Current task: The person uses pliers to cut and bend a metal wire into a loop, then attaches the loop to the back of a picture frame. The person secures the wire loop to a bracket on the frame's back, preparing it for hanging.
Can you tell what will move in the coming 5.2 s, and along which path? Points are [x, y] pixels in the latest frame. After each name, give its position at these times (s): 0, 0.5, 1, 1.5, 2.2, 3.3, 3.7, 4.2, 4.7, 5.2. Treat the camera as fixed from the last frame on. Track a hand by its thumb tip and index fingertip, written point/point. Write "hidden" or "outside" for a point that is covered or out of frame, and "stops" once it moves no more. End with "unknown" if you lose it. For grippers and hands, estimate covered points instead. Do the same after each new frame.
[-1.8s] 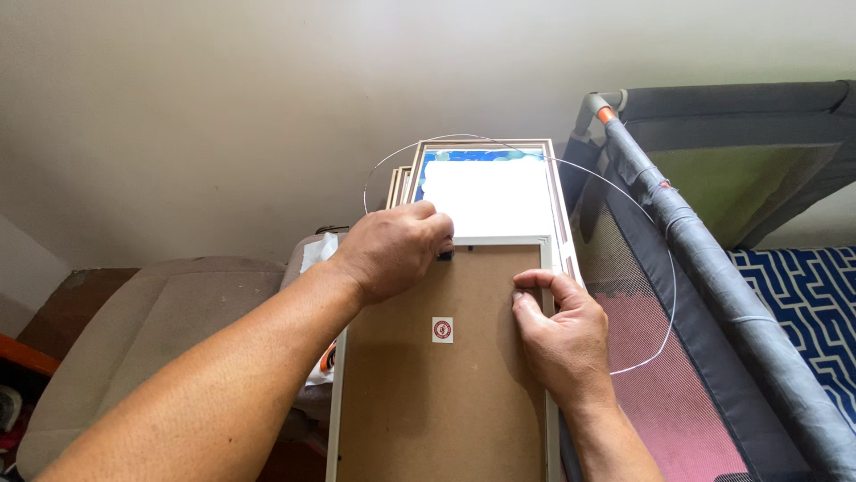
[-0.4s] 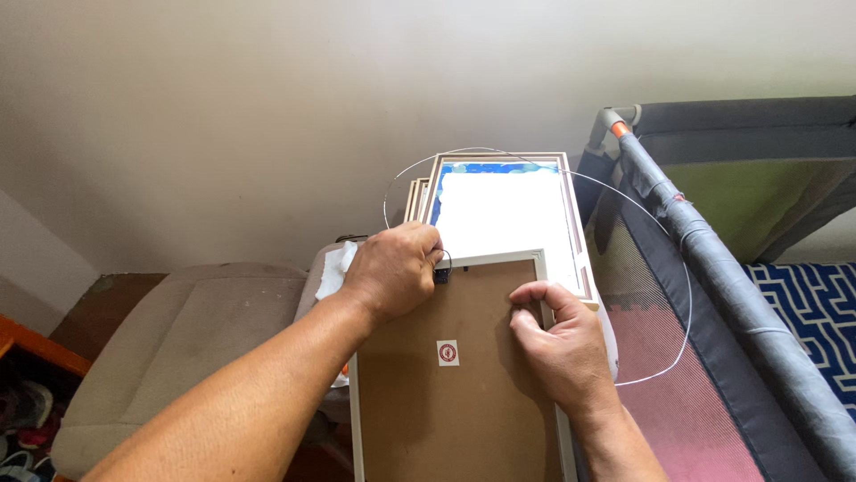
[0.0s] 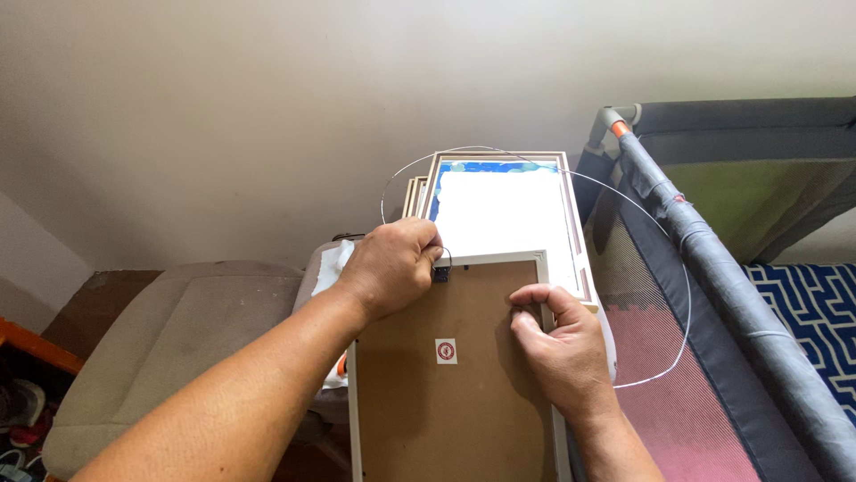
white picture frame with brown backing: [455, 391] [455, 395] [453, 399] [454, 398] [454, 398] [461, 316] [425, 285] [436, 268] [450, 247] [470, 221]
left hand: [436, 249]/[434, 253] [434, 250]/[432, 256] [425, 258]/[429, 257] [427, 260]/[425, 263] [422, 261]/[428, 250] [364, 294]/[328, 276] [337, 313]/[315, 315] [310, 259]/[300, 250] [268, 219]/[289, 242] [430, 264]/[423, 254]
right hand: [518, 316]/[512, 304] [516, 314]/[510, 303] [511, 317]/[505, 307] [512, 318]/[507, 308] [515, 318]/[508, 309] [592, 297]/[654, 288] [531, 297]/[551, 281] [585, 301]/[543, 291] [594, 290]/[556, 280] [518, 295]/[498, 279]

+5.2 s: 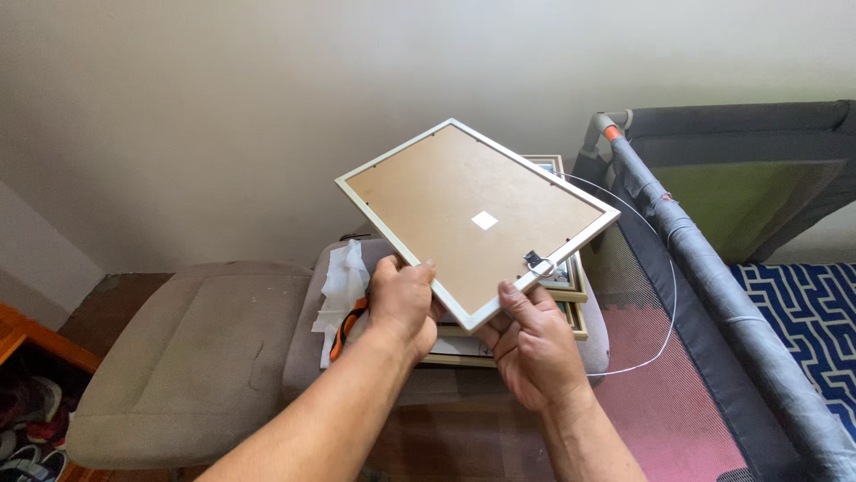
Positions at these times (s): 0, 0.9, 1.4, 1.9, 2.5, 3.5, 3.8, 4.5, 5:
white picture frame with brown backing: [465, 210] [461, 231] [489, 229] stops
short twisted wire piece: hidden hidden hidden hidden hidden [383, 288] [497, 296] [522, 277] [521, 254]
short thin wire piece: hidden hidden hidden hidden hidden hidden [483, 312] [500, 295] [510, 284]
left hand: [429, 256]/[422, 248] [396, 248]/[402, 257] [334, 285]/[332, 283] [257, 294]/[261, 289] [274, 340]/[267, 339] [369, 312]/[367, 315] [470, 314]/[466, 311] [505, 282]/[514, 267] [504, 257]/[504, 262]
right hand: [512, 282]/[493, 269] [460, 330]/[455, 340] [438, 353]/[437, 361] [365, 335]/[384, 311] [287, 352]/[293, 332] [403, 306]/[396, 299] [517, 302]/[499, 300] [535, 284]/[517, 280] [523, 270]/[517, 268]

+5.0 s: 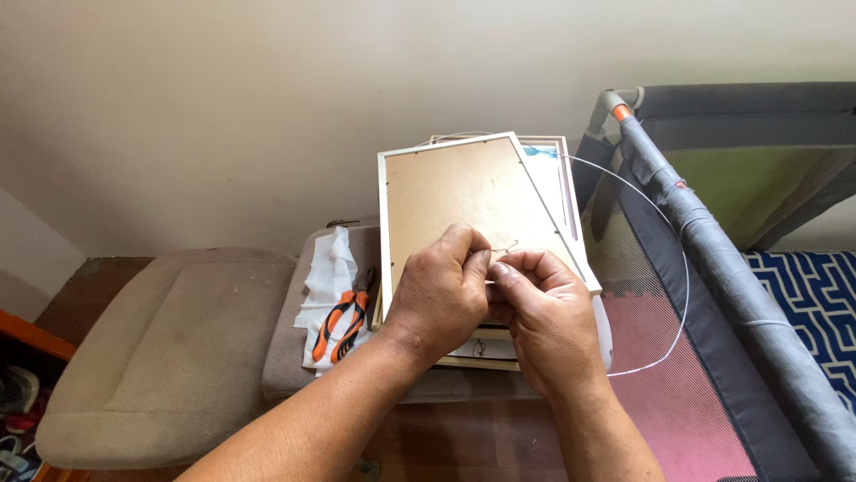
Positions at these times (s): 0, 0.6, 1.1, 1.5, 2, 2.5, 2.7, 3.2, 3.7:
short twisted wire piece: [500, 249] [488, 247] [470, 242] [477, 229] stops
short thin wire piece: [491, 280] [543, 242] [516, 253] [495, 261] [468, 272] [469, 269] [517, 244] [478, 262] [477, 270]
left hand: [484, 252]/[484, 256] [476, 249]/[477, 255] [456, 236]/[457, 242] [454, 245]/[452, 249] [460, 269]/[461, 274] [455, 273]/[454, 275] [412, 252]/[416, 255] [468, 262]/[476, 267] [471, 267]/[468, 280]
right hand: [504, 265]/[498, 262] [526, 256]/[536, 249] [513, 268]/[515, 252] [501, 266]/[497, 255] [479, 275]/[466, 275] [486, 274]/[475, 274] [539, 255]/[527, 255] [492, 265]/[481, 269] [496, 270]/[484, 273]

